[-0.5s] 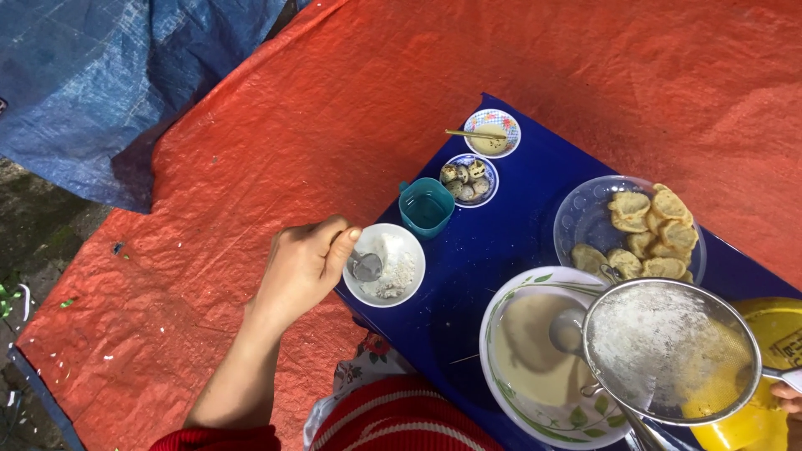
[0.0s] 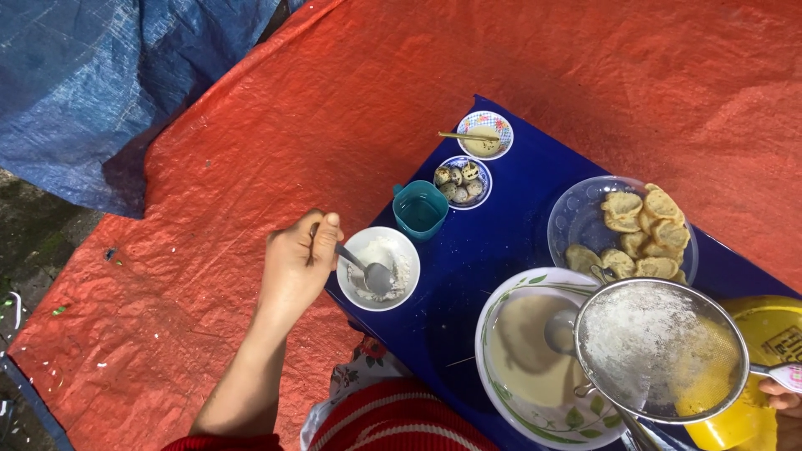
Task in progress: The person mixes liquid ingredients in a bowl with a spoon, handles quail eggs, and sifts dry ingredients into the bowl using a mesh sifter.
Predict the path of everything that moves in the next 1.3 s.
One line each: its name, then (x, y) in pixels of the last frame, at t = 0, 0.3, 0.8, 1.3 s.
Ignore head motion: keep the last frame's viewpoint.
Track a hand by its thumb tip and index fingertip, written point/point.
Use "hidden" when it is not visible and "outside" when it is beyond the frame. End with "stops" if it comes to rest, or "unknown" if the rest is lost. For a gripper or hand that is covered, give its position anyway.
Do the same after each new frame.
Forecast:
metal spoon: (355, 261) (349, 254) (341, 260) (576, 326)
mesh sifter with pink handle: hidden hidden (645, 339) (601, 357)
left hand: (333, 218)/(340, 242) (324, 223)/(334, 243) (271, 218)/(287, 231) (516, 326)/(528, 320)

